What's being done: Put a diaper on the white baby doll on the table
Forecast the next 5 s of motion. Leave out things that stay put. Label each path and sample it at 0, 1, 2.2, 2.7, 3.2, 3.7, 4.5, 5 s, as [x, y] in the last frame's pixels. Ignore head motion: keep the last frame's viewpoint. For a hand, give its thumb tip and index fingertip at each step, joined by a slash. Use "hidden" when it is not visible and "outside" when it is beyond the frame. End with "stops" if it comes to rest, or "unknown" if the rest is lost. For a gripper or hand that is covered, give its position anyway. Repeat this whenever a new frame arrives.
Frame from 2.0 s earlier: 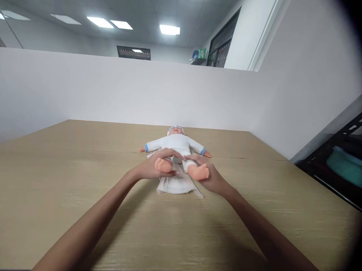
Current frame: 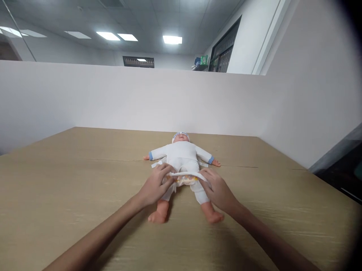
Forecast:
white disposable diaper: [183, 178] [181, 178] [182, 183] [183, 185] [179, 183] [177, 185] [180, 185] [181, 185]
left hand: [176, 176]/[178, 176] [173, 160]/[176, 161] [200, 177]/[197, 167] [194, 178]/[194, 158] [156, 179]/[151, 177] [156, 167]/[151, 175] [173, 169]/[168, 167] [177, 218]/[175, 220]
right hand: [201, 178]/[195, 179] [192, 163]/[188, 165] [209, 169]/[212, 177] [195, 179]/[191, 168] [181, 165]/[180, 166] [171, 170]/[178, 171] [179, 164]/[182, 167] [187, 223]/[186, 221]

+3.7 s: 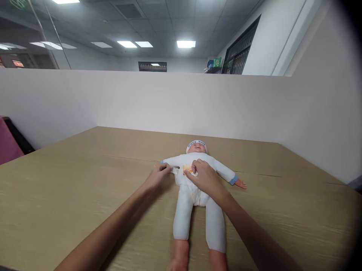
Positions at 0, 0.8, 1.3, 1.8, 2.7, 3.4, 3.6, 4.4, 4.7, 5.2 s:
white disposable diaper: [194, 187] [197, 186] [201, 187] [201, 185] [202, 184] [202, 187] [202, 188] [201, 187] stops
left hand: [174, 166]/[168, 174] [191, 169]/[185, 168] [197, 220]/[195, 222] [199, 201]/[189, 201] [195, 200]/[192, 201] [195, 194]/[190, 191] [197, 193]/[194, 195] [194, 188]/[197, 186] [193, 188]/[192, 189] [176, 179]/[174, 174]
right hand: [188, 171]/[195, 173] [196, 166]/[200, 169] [208, 226]/[207, 223] [206, 200]/[206, 201] [204, 212]/[203, 200] [211, 197]/[215, 198] [211, 197]/[212, 200] [211, 194]/[213, 198] [212, 192]/[213, 195] [229, 186]/[229, 182]

